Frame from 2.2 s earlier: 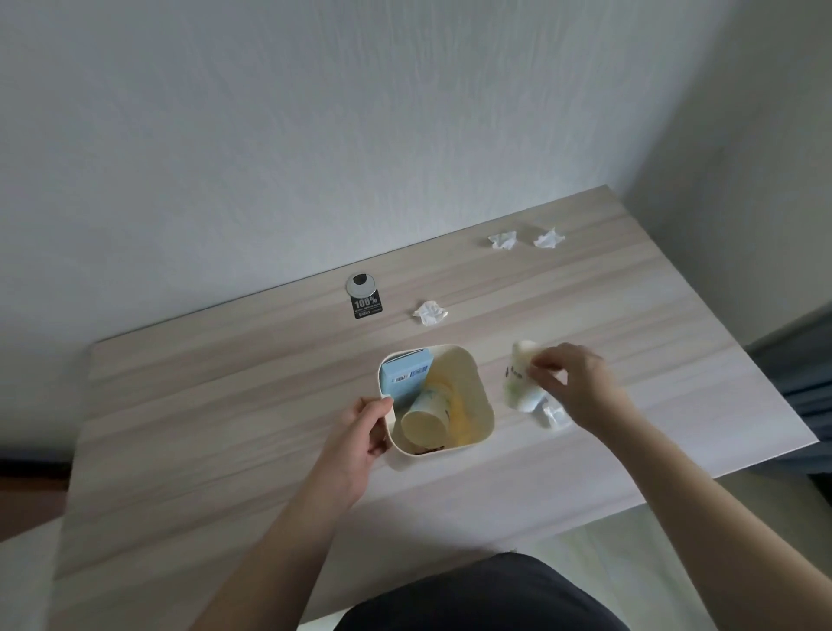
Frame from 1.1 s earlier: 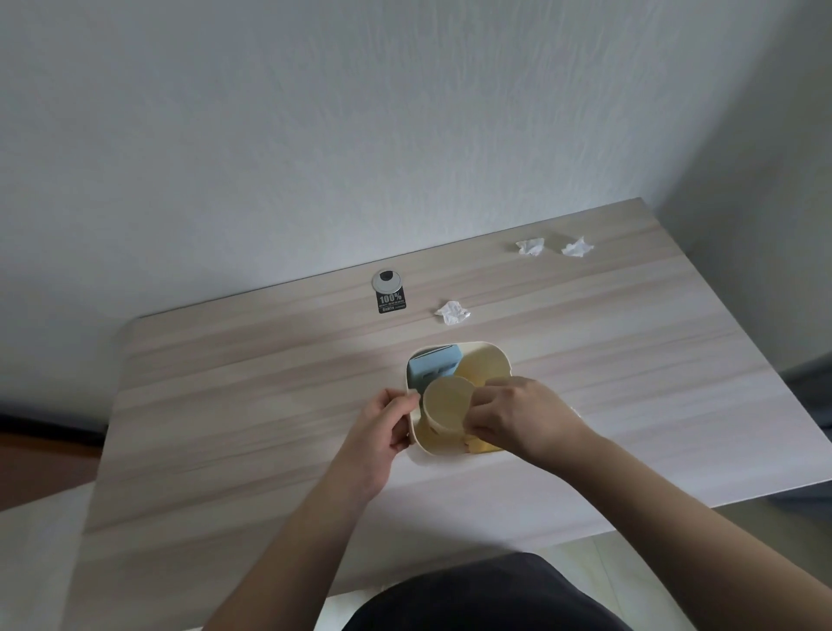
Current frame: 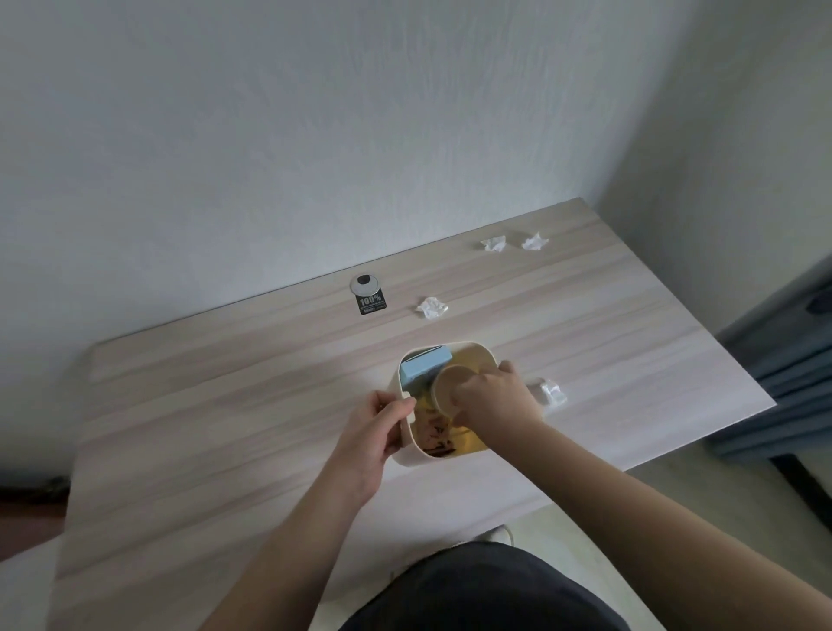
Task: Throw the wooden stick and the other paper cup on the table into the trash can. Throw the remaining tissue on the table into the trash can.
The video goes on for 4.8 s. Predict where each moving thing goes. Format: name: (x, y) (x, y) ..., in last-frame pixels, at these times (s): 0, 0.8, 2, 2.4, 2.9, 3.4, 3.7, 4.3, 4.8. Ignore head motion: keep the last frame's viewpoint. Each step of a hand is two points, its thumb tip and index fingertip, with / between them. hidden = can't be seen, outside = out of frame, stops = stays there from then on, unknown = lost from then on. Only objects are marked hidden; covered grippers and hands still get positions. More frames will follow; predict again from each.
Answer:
cream plastic trash can: (445, 403) (437, 396) (476, 343) (427, 338) (371, 345) (396, 341) (409, 336) (435, 336) (468, 296)
white paper cup: (454, 392) (445, 388) (482, 333) (430, 325) (375, 332) (397, 330) (411, 326) (438, 327) (473, 287)
crumpled white tissue: (551, 394) (547, 392) (521, 332) (457, 318) hidden hidden hidden hidden hidden
crumpled white tissue: (432, 307) (432, 307) (432, 307) (432, 307) (431, 314) (433, 284) (422, 313) hidden hidden
left hand: (412, 404)/(403, 410) (391, 397)/(386, 403) (445, 359)/(441, 368) (396, 357)/(393, 368) (338, 365)/(337, 371) (360, 358)/(359, 363) (381, 346)/(378, 356) (397, 349)/(394, 353) (432, 304)/(426, 311)
right hand: (461, 404)/(463, 404) (549, 404)/(547, 394) (537, 324)/(537, 316) (461, 305)/(462, 306) (433, 317)/(431, 317) (429, 281)/(432, 276) (425, 317)/(421, 309) (470, 307)/(458, 306) (537, 262)/(529, 263)

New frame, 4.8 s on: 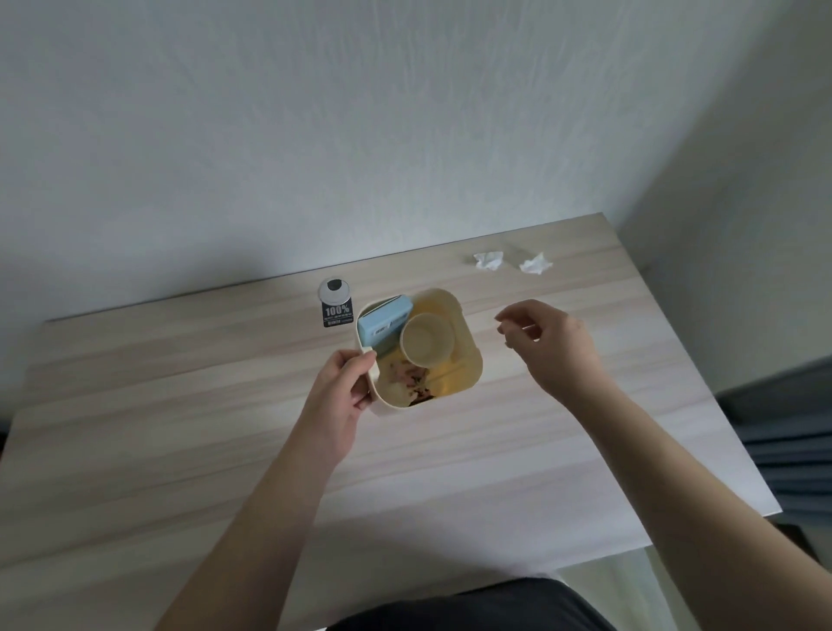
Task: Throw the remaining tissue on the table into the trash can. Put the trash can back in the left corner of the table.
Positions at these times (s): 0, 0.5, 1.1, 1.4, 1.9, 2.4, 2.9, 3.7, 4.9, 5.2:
cream plastic trash can: (419, 351) (481, 300) (464, 279) (463, 286) (476, 279) (479, 290) (509, 324) (562, 387) outside outside
white paper cup: (426, 341) (490, 290) (468, 268) (468, 277) (479, 270) (483, 282) (516, 313) (574, 377) (498, 600) (598, 594)
crumpled white tissue: (489, 260) (489, 260) (489, 260) (483, 277) hidden hidden hidden hidden hidden hidden
crumpled white tissue: (536, 264) (536, 264) (536, 264) (536, 264) (530, 263) (541, 267) (527, 332) hidden hidden hidden
left hand: (371, 357)/(366, 362) (440, 308)/(436, 316) (434, 289)/(429, 297) (428, 297)/(427, 296) (443, 288)/(439, 297) (446, 302)/(440, 310) (480, 336)/(470, 343) (509, 389)/(500, 394) outside outside/(431, 607)
right hand: (508, 323)/(498, 322) (539, 275)/(528, 268) (489, 273)/(476, 250) (499, 275)/(482, 270) (528, 264)/(523, 262) (545, 264)/(549, 260) (541, 335)/(545, 323) (599, 391)/(578, 335) outside/(486, 518) outside/(545, 523)

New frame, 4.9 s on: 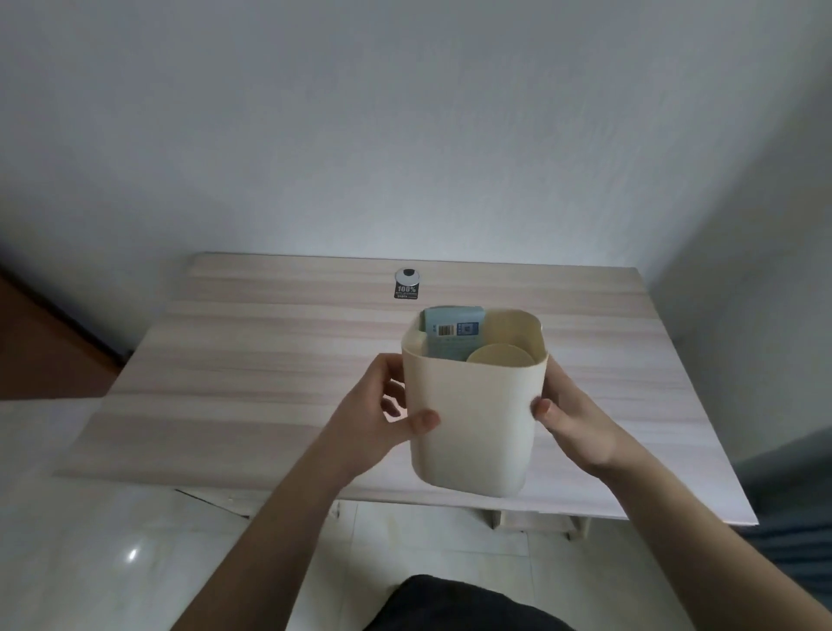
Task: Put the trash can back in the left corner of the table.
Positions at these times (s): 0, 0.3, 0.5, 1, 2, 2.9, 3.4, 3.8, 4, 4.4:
cream plastic trash can: (473, 403) (524, 402) (522, 390) (374, 426) outside outside outside outside outside outside
white paper cup: (501, 358) (561, 369) (553, 357) (386, 376) outside outside outside outside outside outside
left hand: (441, 416)/(418, 374) (476, 397)/(461, 356) (470, 387)/(453, 348) (305, 425)/(274, 385) outside outside outside outside outside outside
right hand: (513, 392)/(500, 348) (580, 377)/(536, 365) (571, 362)/(533, 346) (408, 378)/(386, 368) outside outside outside outside outside outside

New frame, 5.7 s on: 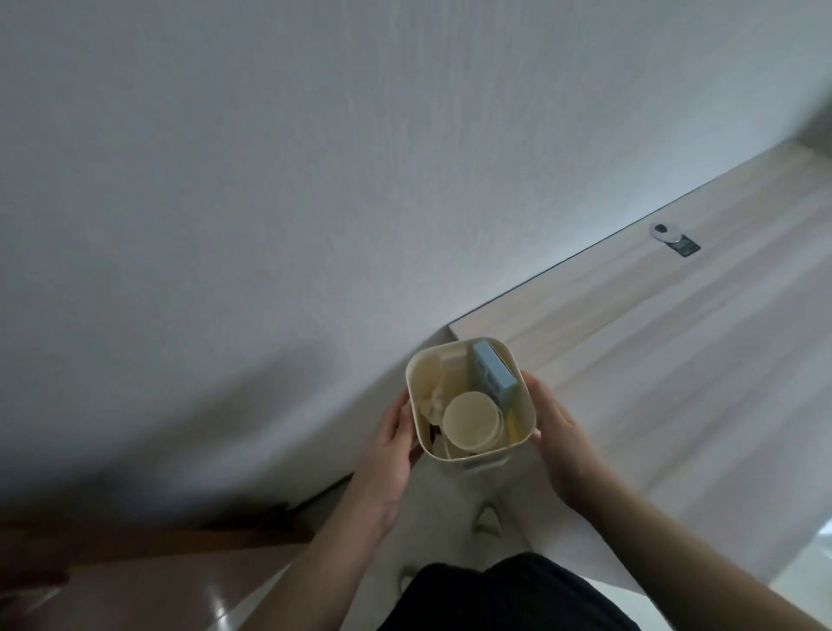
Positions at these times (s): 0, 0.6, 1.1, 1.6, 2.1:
cream plastic trash can: (469, 402) (539, 333) (535, 309) (529, 280) (532, 281)
white paper cup: (472, 422) (550, 347) (545, 321) (544, 290) (545, 290)
left hand: (411, 404)/(423, 388) (505, 334)/(497, 321) (508, 314)/(501, 300) (511, 289)/(501, 286) (514, 287)/(503, 293)
right hand: (522, 381)/(495, 378) (580, 308)/(558, 309) (571, 291)/(550, 290) (562, 252)/(541, 261) (577, 247)/(564, 260)

